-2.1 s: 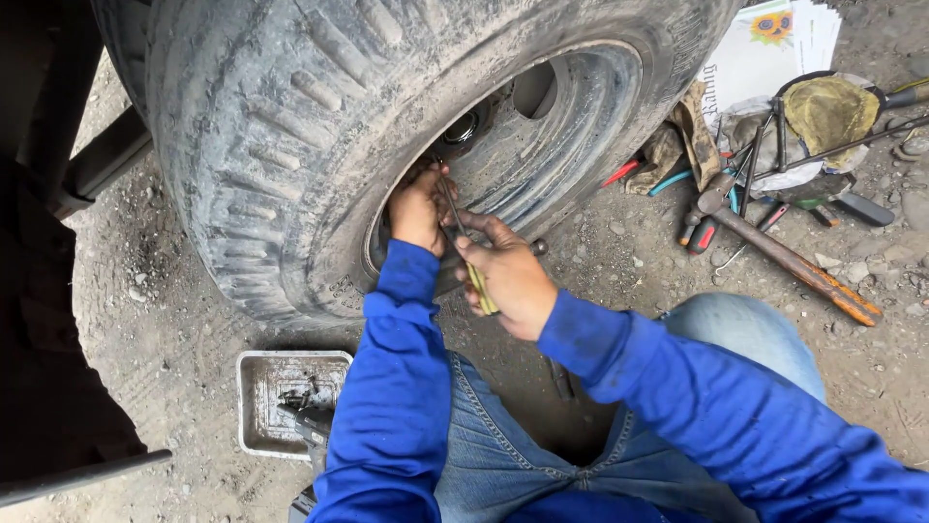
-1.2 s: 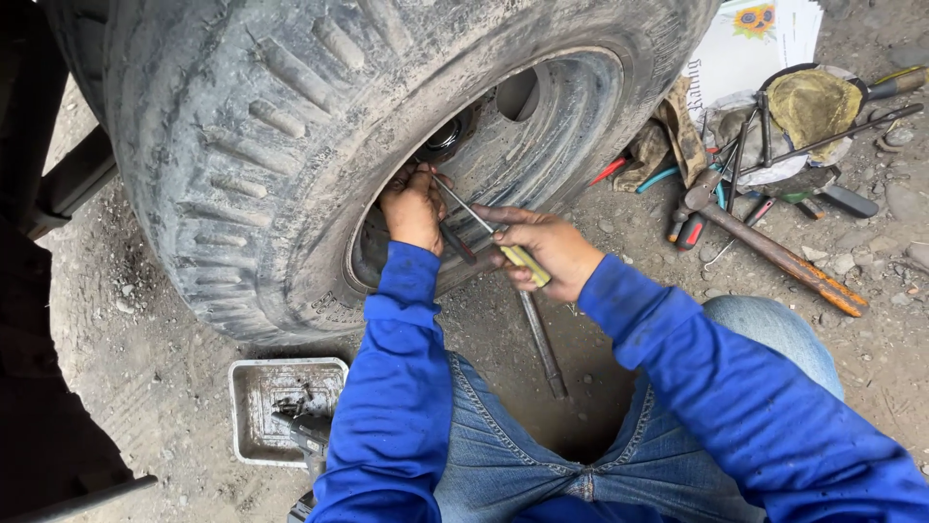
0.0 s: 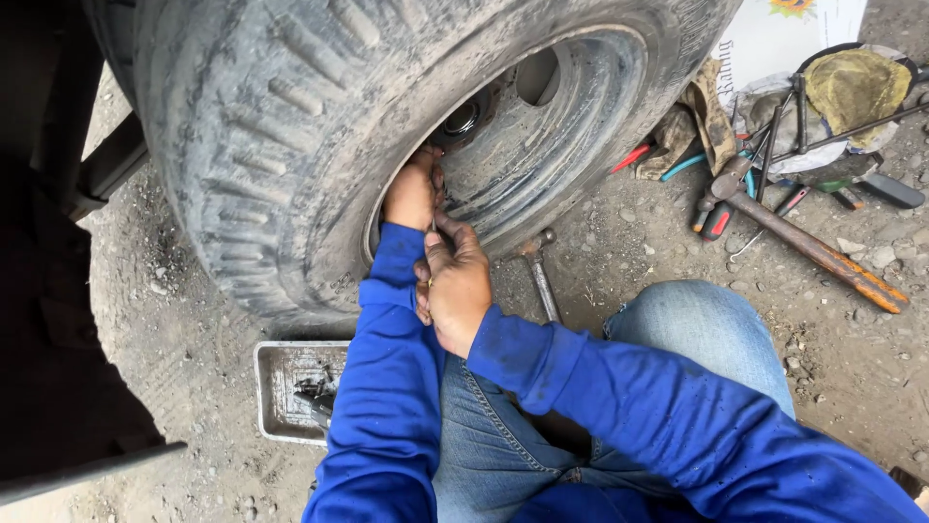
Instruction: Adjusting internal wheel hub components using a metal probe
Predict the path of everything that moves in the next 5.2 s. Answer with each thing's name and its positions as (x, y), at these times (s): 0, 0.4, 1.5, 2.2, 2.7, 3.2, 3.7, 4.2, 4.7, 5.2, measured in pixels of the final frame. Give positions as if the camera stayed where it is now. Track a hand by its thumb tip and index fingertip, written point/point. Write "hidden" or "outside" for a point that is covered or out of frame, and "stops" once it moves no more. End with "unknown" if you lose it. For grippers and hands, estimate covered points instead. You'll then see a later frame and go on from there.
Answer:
yellow-handled screwdriver: (434, 232) (473, 230) (453, 223) (463, 224) (493, 216) (440, 228) (453, 225) (491, 215) (441, 229) (467, 226)
left hand: (431, 151)/(445, 151) (439, 160)/(445, 161) (436, 156)/(439, 158) (433, 153)/(444, 158) (440, 151)/(449, 157) (431, 165)/(443, 171) (438, 158)/(452, 171) (443, 155)/(452, 157) (436, 168)/(447, 173) (437, 159)/(451, 160)
right hand: (433, 233)/(431, 219) (469, 236)/(464, 219) (449, 231)/(444, 220) (458, 227)/(454, 211) (488, 216)/(476, 201) (428, 237)/(430, 218) (444, 233)/(435, 219) (486, 218)/(477, 204) (435, 235)/(428, 214) (465, 231)/(456, 211)

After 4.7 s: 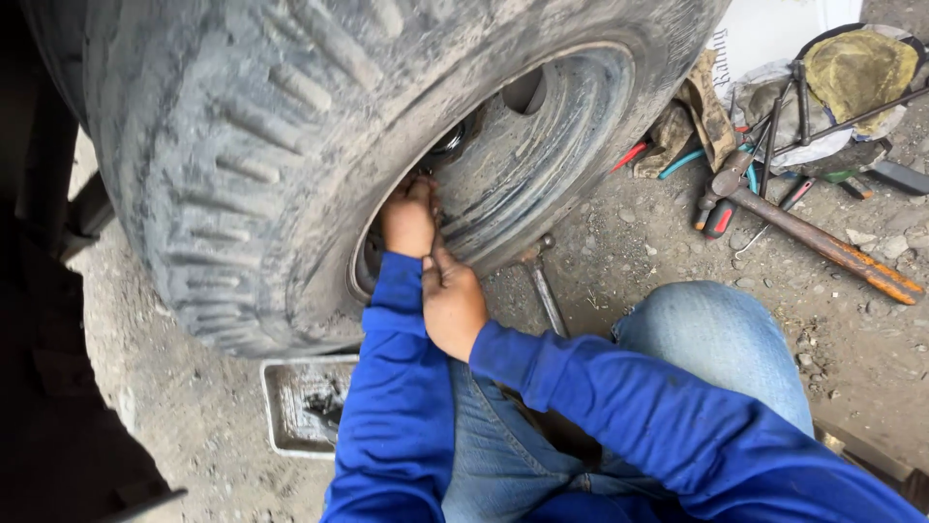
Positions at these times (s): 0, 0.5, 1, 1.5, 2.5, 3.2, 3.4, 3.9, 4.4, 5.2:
yellow-handled screwdriver: (434, 250) (461, 245) (494, 225) (445, 259) (493, 227) (444, 253) (445, 253) (478, 233) (488, 223) (493, 234)
dark metal chisel with reddish end: (451, 242) (455, 241) (459, 241) (461, 239) (466, 236) hidden hidden hidden (476, 231) (504, 240)
left hand: (427, 182)/(439, 187) (427, 174)/(441, 175) (437, 172)/(449, 170) (430, 183)/(441, 184) (440, 174)/(452, 172) (425, 169)/(436, 178) (431, 174)/(445, 181) (442, 176)/(455, 175) (442, 172)/(455, 170) (462, 181)/(463, 179)
right hand: (428, 257)/(420, 234) (458, 251)/(448, 229) (486, 231)/(475, 212) (440, 259)/(431, 227) (491, 235)/(472, 215) (445, 251)/(434, 231) (443, 254)/(434, 229) (466, 235)/(454, 207) (481, 235)/(467, 210) (498, 243)/(494, 236)

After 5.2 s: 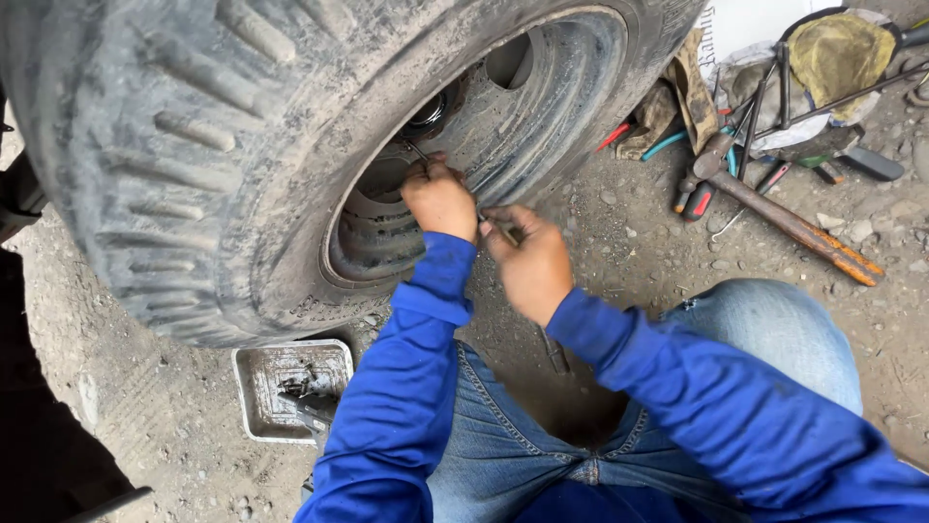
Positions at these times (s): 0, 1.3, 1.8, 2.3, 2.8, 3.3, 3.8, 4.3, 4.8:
yellow-handled screwdriver: (479, 216) (479, 218) (486, 216) (465, 235) (447, 246) (481, 210) (484, 213) (464, 220) (432, 222)
dark metal chisel with reddish end: (489, 222) (461, 235) (462, 235) (463, 233) (463, 232) (464, 230) (465, 224) (459, 224) (453, 225)
left hand: (446, 159)/(447, 157) (439, 160)/(442, 147) (437, 162)/(442, 150) (436, 159)/(441, 156) (415, 162)/(429, 155) (434, 153)/(449, 154) (436, 154)/(448, 151) (426, 152)/(442, 154) (418, 159)/(427, 164)
right hand: (485, 226)/(480, 218) (476, 230)/(463, 204) (487, 230)/(473, 206) (465, 241)/(459, 216) (453, 255)/(451, 229) (484, 230)/(475, 200) (485, 228)/(470, 204) (472, 240)/(467, 223) (435, 250)/(436, 220)

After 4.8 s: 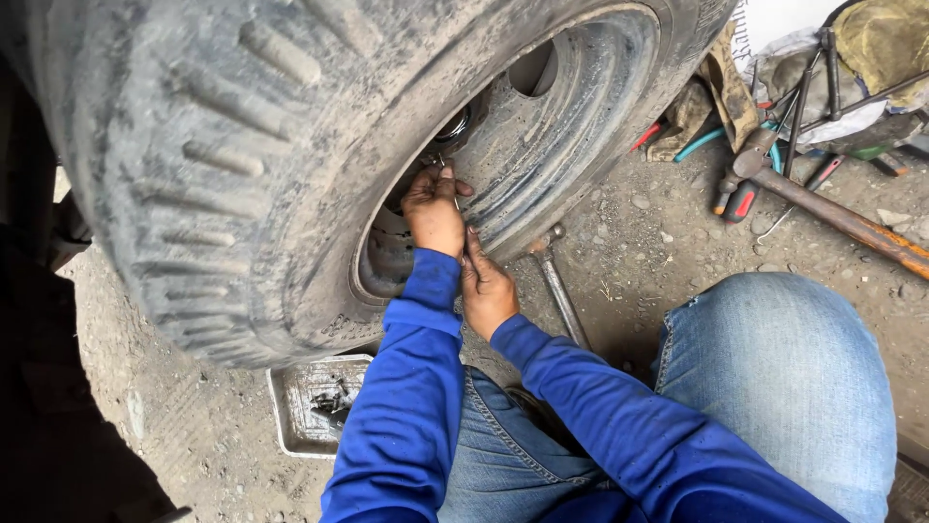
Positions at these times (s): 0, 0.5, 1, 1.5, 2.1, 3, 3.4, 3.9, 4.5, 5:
yellow-handled screwdriver: (463, 232) (488, 238) (516, 226) (523, 219) (514, 221) (480, 240) (505, 217) (485, 232) (501, 237) (486, 230)
left hand: (447, 170)/(457, 173) (455, 164)/(468, 164) (456, 158)/(470, 154) (466, 156)/(479, 154) (458, 160)/(472, 158) (454, 165)/(465, 160) (460, 159)/(474, 156) (464, 163)/(470, 165) (466, 152)/(475, 158) (464, 158)/(477, 166)
right hand: (466, 260)/(467, 230) (487, 258)/(485, 225) (518, 237)/(507, 220) (529, 237)/(518, 221) (515, 232)/(509, 219) (483, 253)/(480, 233) (509, 230)/(506, 213) (487, 245)/(484, 223) (498, 241)/(494, 219) (487, 239)/(485, 213)

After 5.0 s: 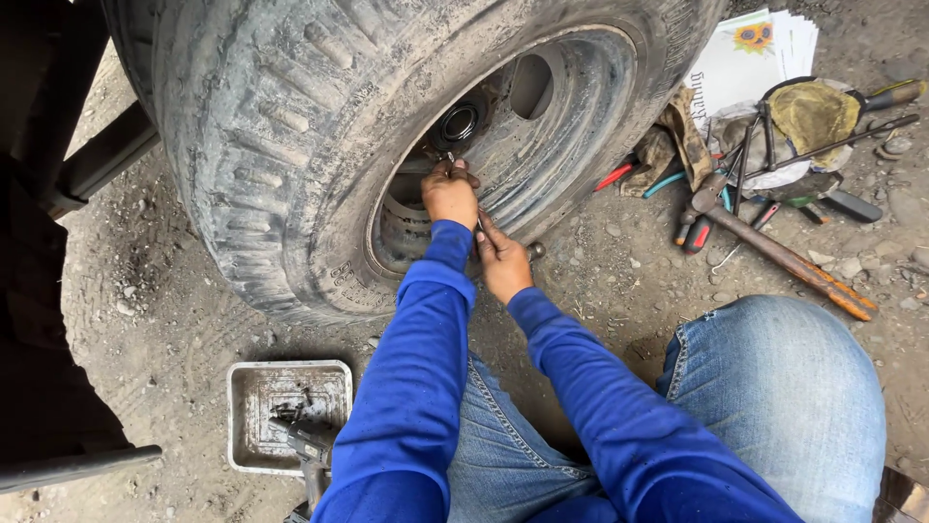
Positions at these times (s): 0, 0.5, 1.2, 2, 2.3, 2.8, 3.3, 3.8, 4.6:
yellow-handled screwdriver: (479, 227) (499, 222) (489, 207) (497, 218) (497, 214) (476, 223) (458, 236) (485, 216) (465, 233)
right hand: (479, 235)/(479, 212) (500, 229)/(492, 208) (497, 226)/(492, 199) (502, 230)/(495, 211) (501, 224)/(488, 207) (476, 230)/(472, 209) (452, 231)/(454, 207) (487, 222)/(478, 204) (460, 230)/(445, 222)

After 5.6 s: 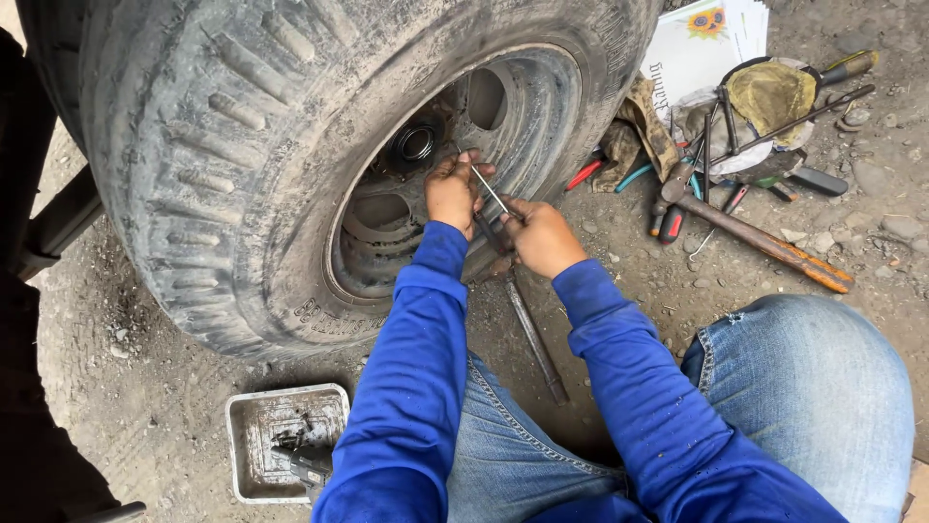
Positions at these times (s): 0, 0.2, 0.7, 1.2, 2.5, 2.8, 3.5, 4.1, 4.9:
yellow-handled screwdriver: (501, 205) (507, 196) (503, 214) (501, 210) (515, 177) (521, 187) (514, 167) (512, 157) (499, 167)
dark metal chisel with reddish end: (483, 227) (488, 222) (489, 214) (488, 219) (470, 209) (477, 214) (482, 191) (497, 182) (493, 187)
left hand: (466, 153)/(479, 153) (462, 150)/(477, 150) (455, 154)/(467, 153) (451, 153)/(465, 154) (453, 146)/(465, 147) (458, 146)/(471, 148) (448, 122)/(465, 122) stops
right hand: (504, 221)/(496, 205) (506, 204)/(501, 188) (511, 236)/(499, 212) (502, 221)/(501, 213) (523, 185)/(529, 184) (531, 198)/(530, 190) (522, 184)/(515, 164) (526, 171)/(524, 170) (516, 195)/(505, 167)

